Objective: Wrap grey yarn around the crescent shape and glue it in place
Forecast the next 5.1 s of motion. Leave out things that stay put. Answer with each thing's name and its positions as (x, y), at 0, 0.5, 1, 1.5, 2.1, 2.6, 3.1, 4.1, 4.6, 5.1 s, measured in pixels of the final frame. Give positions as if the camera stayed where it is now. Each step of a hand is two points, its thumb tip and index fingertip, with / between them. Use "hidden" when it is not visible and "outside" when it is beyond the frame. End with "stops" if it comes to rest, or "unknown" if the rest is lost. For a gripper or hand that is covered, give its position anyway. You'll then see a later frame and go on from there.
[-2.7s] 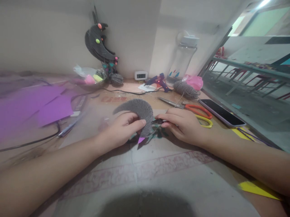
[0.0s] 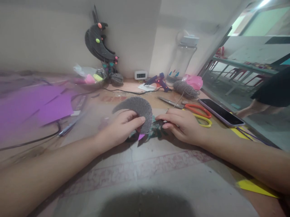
small black thread snips: (160, 122) (157, 126) (156, 126) (157, 125) (155, 126) (155, 127) (154, 126) (155, 124) (154, 127) (152, 129)
right hand: (164, 126)/(156, 120) (160, 130)/(154, 122) (159, 129)/(155, 124) (160, 130)/(154, 122) (158, 129)/(154, 123) (159, 128)/(154, 123) (157, 129)/(154, 123) (158, 128)/(154, 121) (157, 130)/(154, 124) (155, 132)/(154, 125)

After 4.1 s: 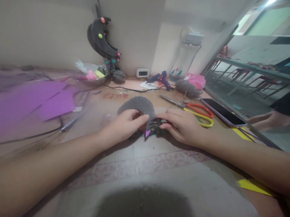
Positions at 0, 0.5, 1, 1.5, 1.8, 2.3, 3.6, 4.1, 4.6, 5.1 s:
small black thread snips: (157, 122) (156, 125) (154, 127) (163, 113) (159, 118) (158, 121) (158, 124) (158, 124) (161, 123) (158, 125)
right hand: (160, 126)/(156, 119) (159, 127)/(156, 122) (157, 130)/(156, 123) (165, 118)/(160, 112) (162, 122)/(158, 116) (161, 123)/(158, 119) (162, 126)/(157, 120) (161, 126)/(157, 120) (163, 126)/(158, 119) (161, 127)/(157, 121)

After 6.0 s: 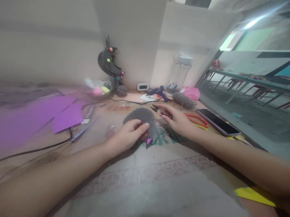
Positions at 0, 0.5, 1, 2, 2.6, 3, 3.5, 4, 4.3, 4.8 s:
grey yarn-wrapped crescent: (145, 116) (137, 108) (130, 108) stops
blue hot glue gun: (159, 92) (159, 92) (159, 92) (173, 89) (173, 126) stops
left hand: (150, 124)/(145, 136) (143, 115)/(138, 128) (145, 115)/(143, 125) (143, 116)/(139, 120) (141, 116)/(139, 119) stops
right hand: (161, 115)/(155, 105) (146, 116)/(151, 121) (147, 116)/(148, 118) (165, 95)/(164, 96) (166, 132)/(168, 131) (165, 131)/(171, 131) (164, 132)/(171, 132) (164, 133)/(170, 131) (164, 132)/(171, 132) (165, 130)/(172, 130)

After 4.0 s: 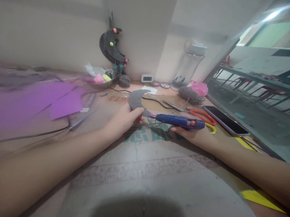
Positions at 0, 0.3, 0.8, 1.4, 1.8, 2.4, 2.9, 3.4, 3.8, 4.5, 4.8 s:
grey yarn-wrapped crescent: (135, 100) (135, 100) (135, 100) (135, 100) (135, 99) (135, 100) (135, 100) (136, 99) (135, 99) (138, 104) (142, 106)
blue hot glue gun: (179, 122) (179, 121) (180, 121) (181, 117) (182, 119) (181, 119) (188, 98) (166, 81) (163, 84) (166, 84) (166, 84)
left hand: (144, 110)/(143, 113) (145, 110)/(143, 112) (144, 109)/(143, 113) (144, 109)/(143, 114) (144, 109)/(143, 112) (145, 109)/(143, 113) (145, 109)/(143, 112) (147, 108)/(142, 112) (147, 107)/(143, 112) (146, 108)/(144, 100) (154, 124)/(149, 107)
right hand: (169, 128)/(175, 127) (169, 127)/(176, 128) (170, 125)/(178, 126) (171, 122)/(177, 122) (172, 124)/(178, 125) (172, 124)/(178, 125) (178, 104)/(176, 112) (163, 86)/(164, 84) (166, 87)/(167, 90) (151, 134)/(152, 137) (160, 130)/(156, 132)

